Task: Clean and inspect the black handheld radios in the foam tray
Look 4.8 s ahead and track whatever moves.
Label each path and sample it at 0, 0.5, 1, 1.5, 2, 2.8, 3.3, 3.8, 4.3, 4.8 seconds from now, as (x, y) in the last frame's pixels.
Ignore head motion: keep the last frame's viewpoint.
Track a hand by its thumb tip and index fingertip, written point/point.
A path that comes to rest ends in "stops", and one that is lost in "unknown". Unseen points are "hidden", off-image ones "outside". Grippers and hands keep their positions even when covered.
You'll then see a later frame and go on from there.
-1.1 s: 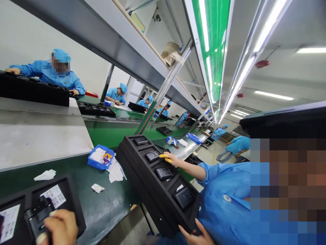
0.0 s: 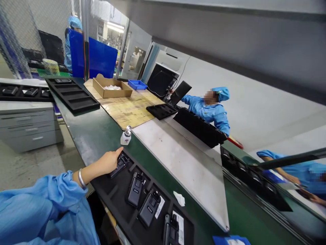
black handheld radio: (120, 164) (119, 159) (120, 163) (114, 174) (114, 174) (113, 181) (115, 186) (126, 172) (130, 179) (125, 189)
black handheld radio: (135, 189) (135, 183) (137, 187) (135, 196) (135, 196) (135, 198) (134, 204) (143, 189) (144, 191) (136, 201)
left hand: (114, 159)/(121, 149) (123, 168)/(126, 150) (121, 171)/(125, 149) (112, 181)/(113, 161) (111, 181)/(112, 160) (118, 162)/(127, 178) (121, 166)/(131, 182) (126, 159)/(134, 163) (126, 188)/(133, 166) (119, 196)/(123, 185)

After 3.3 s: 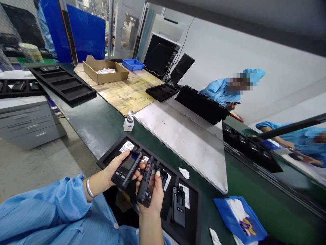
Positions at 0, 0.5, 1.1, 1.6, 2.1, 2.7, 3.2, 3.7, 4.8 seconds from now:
black handheld radio: (126, 169) (135, 156) (141, 162) (137, 171) (127, 145) (126, 142) stops
black handheld radio: (147, 182) (152, 169) (155, 171) (149, 180) (146, 160) stops
black handheld radio: (163, 177) (163, 177) (163, 177) (163, 177) (163, 177) (163, 177) (163, 177) (169, 188) (182, 195)
black handheld radio: (179, 206) (179, 206) (179, 206) (179, 206) (179, 206) (179, 206) (179, 206) hidden (185, 203)
left hand: (129, 152)/(141, 164) (133, 144)/(141, 147) (138, 171)/(142, 150) (133, 178)/(135, 169) (134, 145)/(135, 131) (145, 155)/(146, 143) (163, 186)/(167, 163) (171, 190)/(164, 164) (182, 196)/(176, 177)
right hand: (155, 172)/(145, 168) (164, 164)/(155, 156) (149, 178)/(162, 162) (139, 184)/(162, 172) (141, 158)/(158, 152) (188, 204)/(195, 200) (189, 215)/(194, 207) unknown

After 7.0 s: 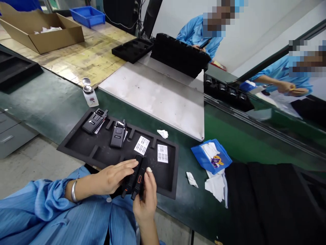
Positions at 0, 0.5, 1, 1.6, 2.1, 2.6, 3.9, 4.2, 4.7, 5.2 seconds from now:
black handheld radio: (130, 177) (130, 175) (133, 174) (136, 172) (138, 171) (138, 170) (138, 169) (137, 166) (136, 161) (138, 161)
black handheld radio: (139, 178) (139, 178) (140, 177) (143, 176) (145, 175) (145, 174) (145, 174) (144, 169) (142, 165) (145, 166)
left hand: (122, 176)/(136, 170) (122, 173)/(135, 162) (127, 170)/(138, 156) (130, 167)/(140, 153) (133, 165)/(143, 152) (133, 166)/(144, 152) (134, 165)/(142, 152) (138, 177)/(140, 150) (136, 174)/(143, 160) (136, 178)/(144, 178)
right hand: (139, 189)/(146, 176) (144, 189)/(149, 174) (143, 188)/(149, 171) (145, 184)/(152, 167) (147, 183)/(155, 167) (147, 183)/(155, 167) (146, 181)/(153, 166) (146, 177)/(151, 163) (145, 174)/(148, 162) (191, 180)/(193, 177)

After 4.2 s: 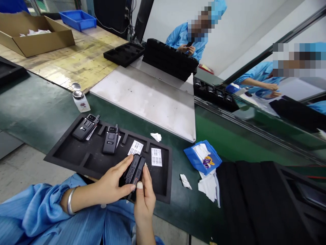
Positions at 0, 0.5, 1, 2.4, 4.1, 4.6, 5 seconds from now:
black handheld radio: (131, 172) (130, 168) (131, 167) (131, 166) hidden (131, 164) (131, 165)
black handheld radio: (138, 175) (136, 171) (139, 172) (139, 171) hidden (138, 168) (139, 168)
small white wiping cloth: (185, 181) (185, 181) (184, 179) (150, 176) (97, 102) (138, 177) (140, 172)
left hand: (132, 184)/(133, 155) (130, 181)/(136, 166) (130, 186)/(137, 185) (131, 188)/(138, 186) (136, 189)/(140, 183) (132, 187)/(138, 186) (133, 188)/(139, 187)
right hand: (140, 183)/(145, 168) (139, 180)/(142, 167) (185, 182)/(187, 179) (157, 180)/(148, 175) (104, 103)/(101, 105) (149, 177)/(140, 177) (148, 176)/(139, 176)

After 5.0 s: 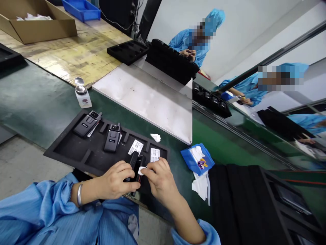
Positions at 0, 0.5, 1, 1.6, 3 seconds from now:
right hand: (149, 175)/(140, 175) (149, 183)/(142, 177) (149, 181)/(140, 177) (144, 175)/(137, 174) (149, 179)/(141, 176)

